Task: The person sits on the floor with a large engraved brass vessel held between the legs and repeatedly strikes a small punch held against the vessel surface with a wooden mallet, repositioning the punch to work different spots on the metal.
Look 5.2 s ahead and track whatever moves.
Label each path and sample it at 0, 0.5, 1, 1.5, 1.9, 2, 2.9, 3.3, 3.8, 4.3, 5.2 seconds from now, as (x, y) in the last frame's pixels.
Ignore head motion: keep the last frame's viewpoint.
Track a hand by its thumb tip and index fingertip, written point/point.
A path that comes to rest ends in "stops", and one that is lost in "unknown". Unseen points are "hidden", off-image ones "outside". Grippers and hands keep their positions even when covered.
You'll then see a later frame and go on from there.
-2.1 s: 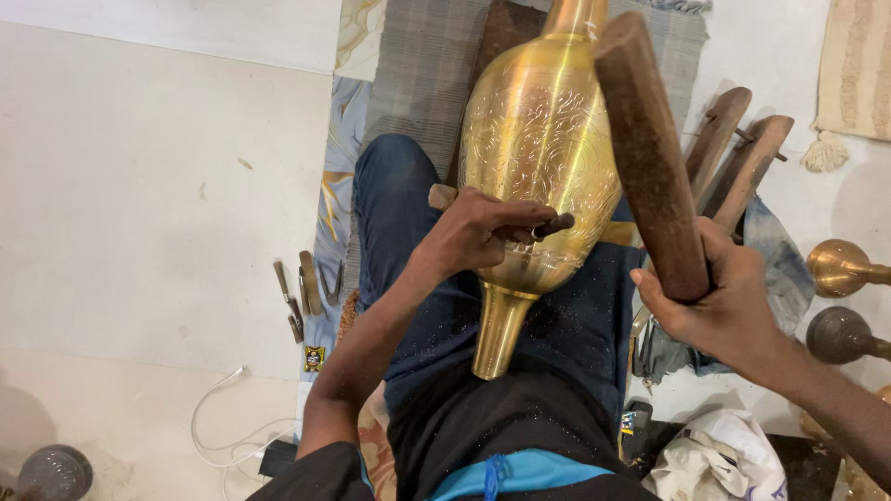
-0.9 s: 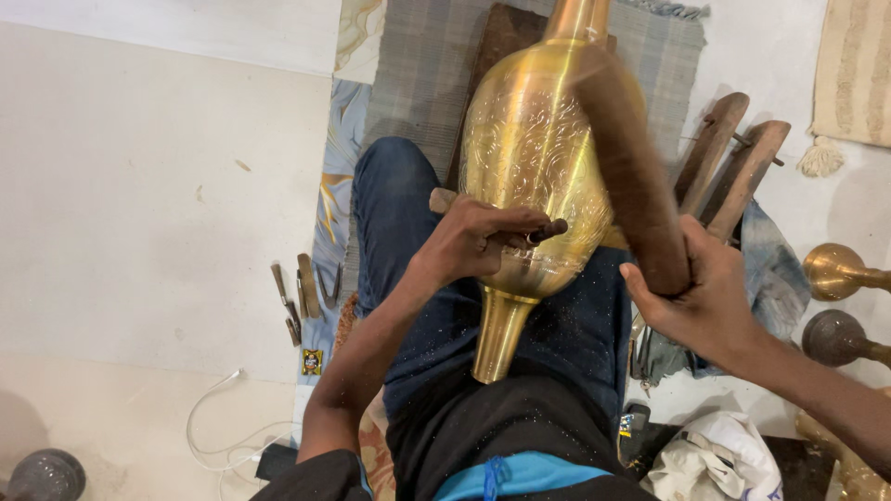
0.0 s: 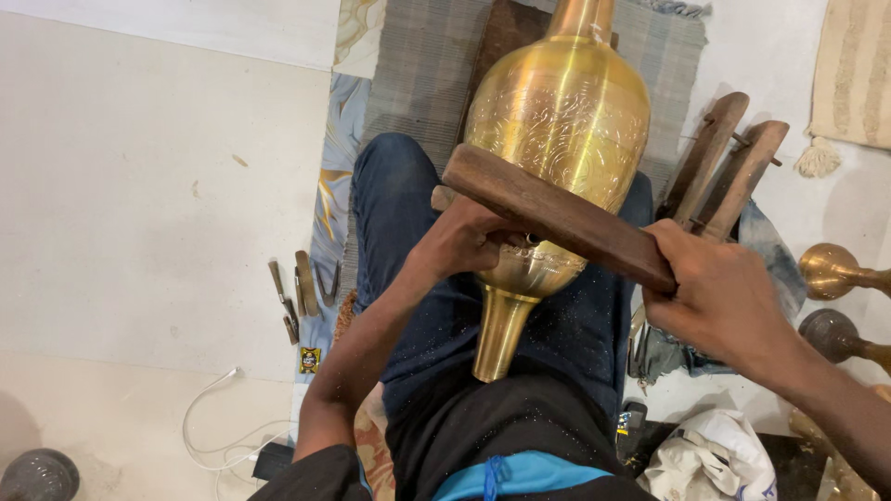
wooden mallet stick: (560, 218) (558, 203) (605, 172) (549, 202) (536, 191) (533, 165) (589, 192) (644, 202) (631, 138) (638, 130) (611, 152)
small metal punch: (532, 239) (525, 228) (497, 210) (509, 225) (518, 222) (518, 211) (538, 220) (548, 235) (546, 226) (545, 218) (542, 225)
left hand: (500, 237)/(545, 220) (512, 229)/(534, 202) (502, 224)/(509, 202) (493, 219)/(515, 199) (491, 224)/(519, 193) (492, 223)/(519, 195) (510, 235)/(539, 204) (518, 249)/(550, 220) (528, 241)/(550, 212) (522, 233)/(540, 202) (512, 236)/(542, 209)
right hand: (641, 293)/(639, 253) (650, 287)/(658, 251) (608, 289)/(629, 246) (678, 273)/(672, 231) (652, 256)/(653, 220) (660, 248)/(665, 214) (644, 289)/(652, 239) (653, 296)/(676, 245) (657, 253)/(688, 222) (658, 250)/(680, 211) (644, 256)/(657, 216)

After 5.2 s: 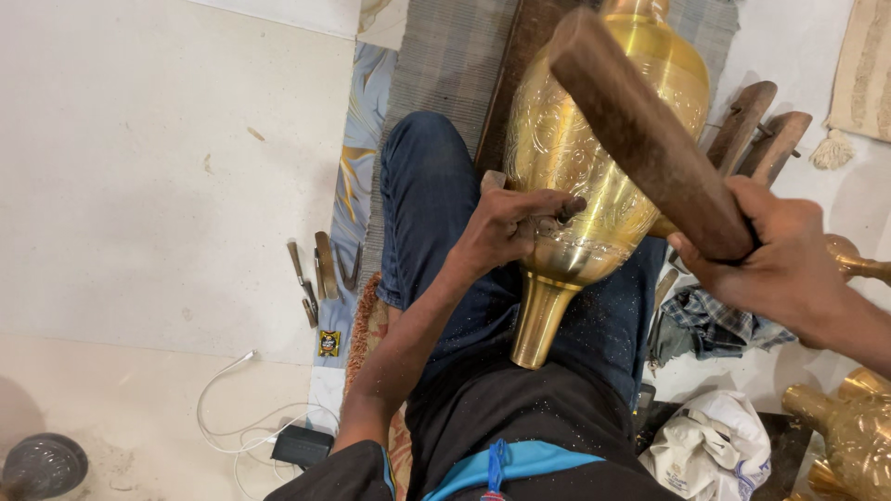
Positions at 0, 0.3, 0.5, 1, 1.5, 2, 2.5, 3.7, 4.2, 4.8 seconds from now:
large engraved brass vase: (596, 150) (596, 150) (596, 150) (596, 150) (596, 150) (596, 150) (596, 150) (596, 150) (596, 150) (579, 141)
wooden mallet stick: (651, 139) (608, 175) (633, 129) (659, 125) (596, 207) (587, 187) (633, 143) (595, 200) (796, 169) (651, 249)
small metal punch: (568, 210) (567, 208) (570, 205) (562, 207) (559, 211) (556, 215) (569, 215) hidden (426, 183) (480, 60)
left hand: (535, 220)/(570, 195) (536, 220)/(570, 188) (553, 232)/(569, 191) (541, 214)/(566, 194) (535, 221)/(562, 208) (536, 214)/(559, 202) (542, 230)/(570, 202) (530, 216)/(554, 204) (447, 192)/(437, 177) (497, 30)/(518, 48)
right hand: (679, 245)/(694, 205) (705, 261)/(709, 215) (676, 241)/(697, 208) (671, 237)/(691, 202) (721, 279)/(719, 241) (708, 264)/(714, 232) (686, 251)/(692, 199) (721, 273)/(718, 226) (692, 221)/(711, 220) (638, 247)/(647, 238)

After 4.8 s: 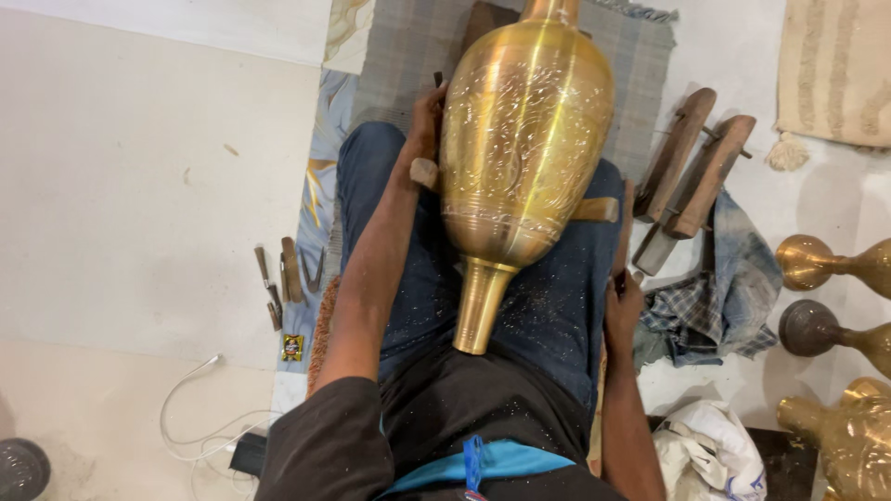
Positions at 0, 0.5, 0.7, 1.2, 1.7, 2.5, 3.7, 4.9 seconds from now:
wooden mallet stick: (621, 257) (615, 277) (615, 277) (615, 277) (615, 277) (615, 277) (600, 264) (571, 227)
small metal punch: (439, 84) (440, 82) (441, 81) (443, 79) (418, 100) (383, 129) (537, 212) hidden
left hand: (452, 56)/(473, 71) (464, 78)/(489, 85) (464, 74)/(492, 86) (449, 62)/(474, 72) (460, 61)/(493, 68) (393, 147)/(378, 129) (506, 239)/(540, 194) (481, 267)/(525, 222)
right hand: (607, 255)/(618, 248) (492, 303)/(512, 262) (459, 304)/(467, 284) (471, 317)/(460, 297) (465, 314)/(464, 305) (498, 332)/(489, 318) (549, 333)/(564, 319) (622, 287)/(623, 258)

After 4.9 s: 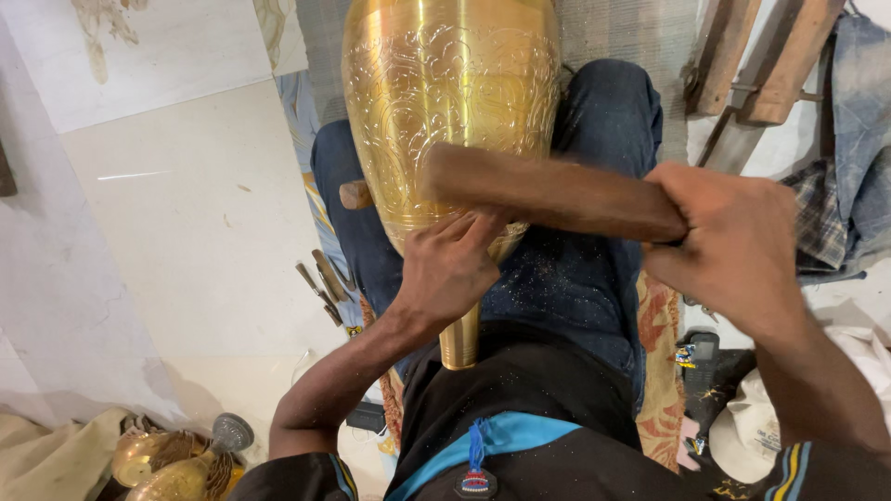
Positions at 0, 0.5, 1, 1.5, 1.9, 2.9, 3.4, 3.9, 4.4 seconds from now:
wooden mallet stick: (554, 192) (571, 168) (651, 188) (614, 207) (614, 212) (653, 185) (664, 183) (664, 186) (614, 194)
small metal punch: hidden (523, 207) (483, 183) (541, 212) (539, 214) (533, 218) stops
left hand: (481, 246)/(510, 190) (480, 248)/(508, 193) (471, 214)/(492, 174) (472, 233)/(539, 189) (470, 234)/(536, 190) (487, 246)/(526, 195) (464, 249)/(522, 194) (465, 244)/(526, 200) (461, 249)/(520, 197)
right hand: (647, 241)/(647, 201) (624, 237)/(635, 210) (608, 264)/(620, 253) (584, 284)/(603, 271) (603, 265)/(619, 258) (599, 259)/(615, 251) (602, 252)/(617, 246) (606, 258)/(619, 256) (603, 248)/(617, 244)

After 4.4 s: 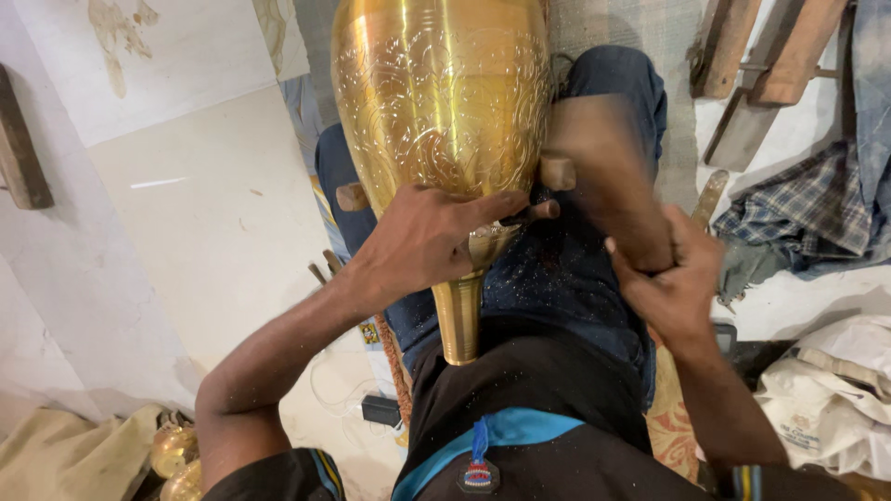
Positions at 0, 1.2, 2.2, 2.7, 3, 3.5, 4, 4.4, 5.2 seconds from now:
wooden mallet stick: (617, 186) (627, 189) (620, 186) (630, 126) (523, 163) (569, 109) (514, 169) (601, 166) (616, 163)
small metal punch: (530, 213) (531, 217) (467, 189) (495, 196) (492, 197) (500, 194) (491, 204) (505, 196) (520, 197)
left hand: (464, 247)/(520, 193) (460, 241)/(516, 195) (463, 211)/(467, 186) (465, 219)/(485, 175) (459, 225)/(485, 184) (461, 236)/(485, 183) (464, 240)/(489, 178) (462, 221)/(501, 176) (462, 219)/(510, 180)
right hand: (610, 241)/(624, 237) (600, 261)/(610, 246) (584, 265)/(605, 247) (597, 230)/(620, 204) (609, 229)/(621, 202) (590, 226)/(602, 191) (613, 229)/(623, 190) (567, 252)/(584, 237) (613, 241)/(623, 225)

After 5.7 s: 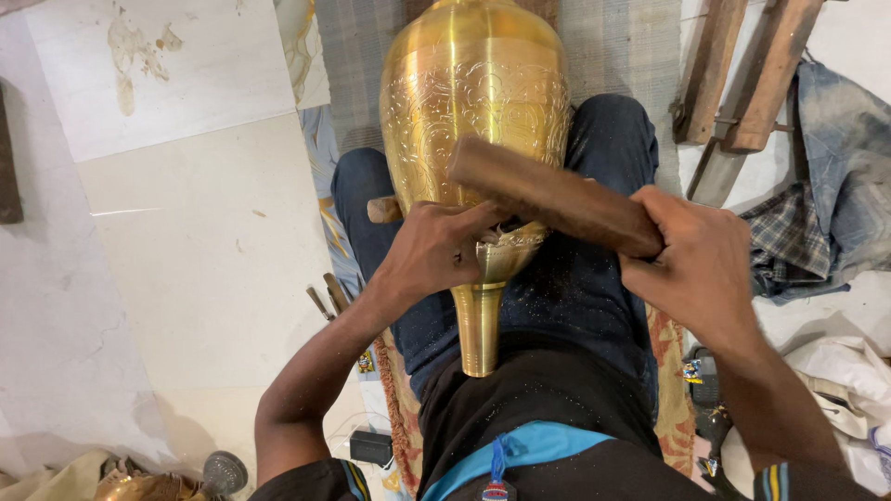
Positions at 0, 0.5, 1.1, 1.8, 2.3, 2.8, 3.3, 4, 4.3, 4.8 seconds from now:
wooden mallet stick: (557, 196) (597, 195) (672, 148) (589, 182) (615, 182) (641, 170) (633, 211) (572, 205) (533, 146) (498, 154)
small metal punch: (511, 223) (521, 223) (523, 224) (523, 221) (525, 219) (527, 218) (436, 219) (493, 215) (496, 203) (505, 200)
left hand: (474, 249)/(506, 210) (477, 242)/(524, 204) (475, 249)/(521, 208) (475, 243)/(520, 200) (477, 238)/(523, 200) (476, 238)/(522, 198) (458, 209)/(460, 190) (471, 226)/(489, 193) (484, 215)/(494, 185) (482, 212)/(497, 184)
right hand: (618, 249)/(627, 221) (605, 255)/(615, 240) (606, 246)/(623, 229) (593, 235)/(612, 225) (603, 247)/(618, 237) (605, 232)/(618, 227) (575, 277)/(587, 278) (573, 281)/(591, 258) (587, 255)/(594, 211) (634, 241)/(619, 197)

